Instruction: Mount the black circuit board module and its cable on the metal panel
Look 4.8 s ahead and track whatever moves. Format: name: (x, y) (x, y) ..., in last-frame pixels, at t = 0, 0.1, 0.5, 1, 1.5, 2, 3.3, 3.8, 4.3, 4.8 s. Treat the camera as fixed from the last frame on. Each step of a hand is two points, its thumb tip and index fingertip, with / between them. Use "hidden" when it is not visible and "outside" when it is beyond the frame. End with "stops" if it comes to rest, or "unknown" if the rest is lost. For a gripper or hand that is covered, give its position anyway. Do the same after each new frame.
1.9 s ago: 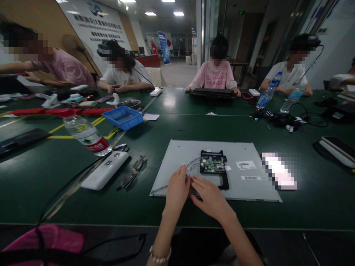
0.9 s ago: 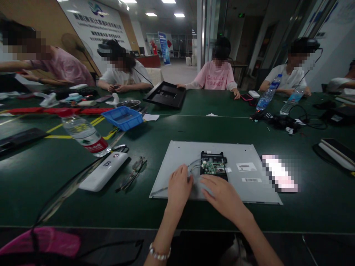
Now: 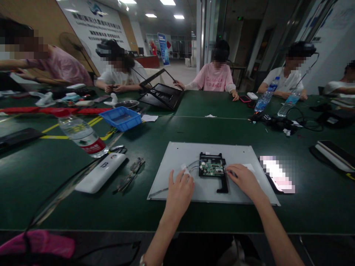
long white tape strip: (186, 171) (186, 171) (184, 168) (180, 165) stops
short white tape strip: (226, 169) (226, 169) (228, 171) (232, 169) hidden hidden (234, 169) hidden hidden hidden
small white tape piece: (208, 154) (208, 154) (208, 154) (208, 154) (208, 154) hidden (221, 149) hidden hidden hidden
left hand: (192, 183)/(194, 182) (190, 183)/(194, 184) (181, 179)/(187, 175) (190, 177)/(190, 174) (209, 165)/(204, 148) stops
right hand: (230, 173)/(226, 171) (232, 173)/(226, 171) (230, 174)/(226, 168) (237, 174)/(231, 170) (225, 161)/(220, 156) (211, 152)/(210, 154) (224, 152)/(222, 151) (217, 153)/(216, 154) stops

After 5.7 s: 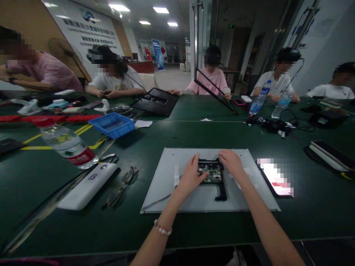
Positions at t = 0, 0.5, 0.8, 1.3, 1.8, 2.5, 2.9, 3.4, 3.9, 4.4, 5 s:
long white tape strip: (177, 175) (177, 175) (177, 175) (177, 175) (177, 175) (177, 175) (177, 175) (177, 175) (177, 176) (186, 185) (184, 181)
short white tape strip: hidden hidden hidden (231, 175) (227, 176) (222, 175) stops
left hand: (206, 172)/(200, 154) (206, 184)/(203, 158) (207, 184)/(204, 157) (221, 187)/(225, 176) (224, 193)/(227, 178) (225, 192)/(226, 178) (225, 192)/(227, 179) (197, 179)/(199, 168) (177, 173)/(180, 167) (179, 177)/(180, 177) (183, 186)/(185, 180)
right hand: (221, 155)/(218, 156) (215, 161)/(212, 162) (214, 160)/(212, 161) (235, 177)/(231, 171) (231, 175)/(228, 175) (225, 176)/(222, 175) (227, 179)/(223, 178) (231, 178)/(227, 176) (230, 178)/(226, 177) (207, 200)/(196, 190) (186, 212)/(183, 192)

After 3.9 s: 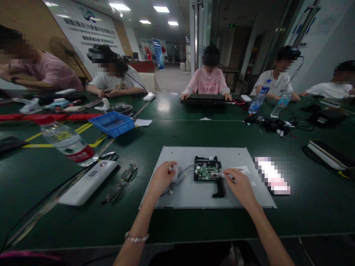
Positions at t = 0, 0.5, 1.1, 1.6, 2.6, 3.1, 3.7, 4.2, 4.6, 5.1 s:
long white tape strip: (175, 174) (183, 182) (181, 177) (180, 179) (182, 179) (177, 174) (176, 171) stops
short white tape strip: (221, 175) (221, 175) (221, 175) (221, 175) (221, 175) (222, 175) (229, 175) stops
small white tape piece: (211, 158) (211, 158) (211, 158) (211, 158) (211, 158) (211, 158) (211, 158) (211, 158) (218, 155) (226, 151)
left hand: (175, 171)/(178, 165) (177, 174)/(178, 175) (180, 183)/(182, 177) (179, 182)/(180, 174) (181, 182)/(180, 173) (188, 190)/(190, 184) (174, 183)/(181, 180) (179, 182)/(182, 177) (204, 186)/(207, 171) (202, 185)/(208, 171)
right hand: (227, 175)/(223, 174) (203, 196)/(193, 187) (183, 208)/(180, 189) (183, 214)/(181, 194) (196, 197)/(191, 191) (226, 181)/(222, 175) (238, 180)/(230, 173) (217, 161)/(213, 157) (213, 158)/(210, 159) (227, 152)/(223, 150)

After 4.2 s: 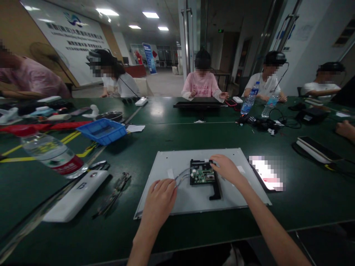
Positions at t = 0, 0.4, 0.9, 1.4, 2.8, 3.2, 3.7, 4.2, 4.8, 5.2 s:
short white tape strip: (225, 177) (225, 176) (225, 176) (225, 176) (225, 176) (225, 176) (218, 176) (215, 177) (217, 176) (218, 177)
small white tape piece: (207, 160) (214, 157) (221, 153) hidden (205, 161) stops
left hand: (176, 189)/(178, 183) (201, 190)/(203, 175) (199, 190)/(204, 175) (199, 186)/(200, 162) (196, 187)/(194, 158) (196, 185)/(197, 157) (209, 185)/(215, 175) (209, 184)/(215, 174) (196, 170)/(199, 161) (172, 174)/(173, 166)
right hand: (213, 164)/(209, 160) (209, 161)/(206, 162) (222, 154)/(218, 153) (220, 157)/(217, 156) (223, 169)/(218, 165) (229, 180)/(225, 178) (222, 178)/(221, 180) (220, 182)/(216, 178) (224, 185)/(218, 177) (223, 186)/(218, 179)

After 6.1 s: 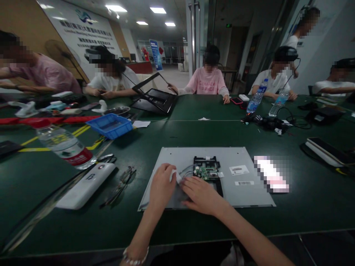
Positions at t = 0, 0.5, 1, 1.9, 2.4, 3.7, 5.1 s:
long white tape strip: (177, 177) (178, 177) (179, 179) (168, 174) stops
short white tape strip: (220, 174) (220, 174) (220, 175) (232, 174) hidden hidden hidden
left hand: (174, 173)/(177, 168) (178, 184)/(179, 173) (181, 183)/(180, 175) (167, 186)/(172, 185) (204, 165)/(205, 161) (202, 166)/(200, 150) (198, 181)/(197, 153)
right hand: (182, 204)/(179, 187) (181, 218)/(180, 190) (221, 180)/(215, 174) (238, 180)/(232, 173) (212, 185)/(206, 177) (214, 184)/(207, 175) (203, 155)/(202, 157)

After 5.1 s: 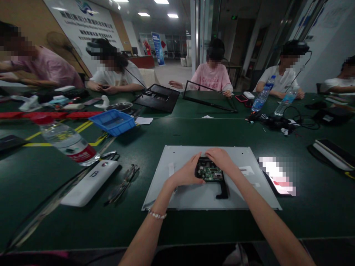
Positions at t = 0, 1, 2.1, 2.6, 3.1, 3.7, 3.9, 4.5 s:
long white tape strip: (171, 170) (171, 170) (171, 170) (171, 170) (172, 173) (184, 181) (184, 179) (183, 178)
short white tape strip: hidden (238, 175) (224, 175) (226, 175) stops
left hand: (203, 182)/(202, 153) (211, 181)/(212, 155) (218, 191)/(224, 176) (208, 181)/(213, 166) (173, 167)/(175, 164) (182, 170)/(183, 171) (180, 172)/(179, 163) (185, 181)/(187, 174)
right hand: (208, 154)/(207, 156) (237, 177)/(233, 170) (228, 182)/(223, 177) (228, 185)/(226, 173) (231, 186)/(227, 175) (206, 193)/(199, 179) (189, 205)/(184, 187) (186, 213)/(183, 192)

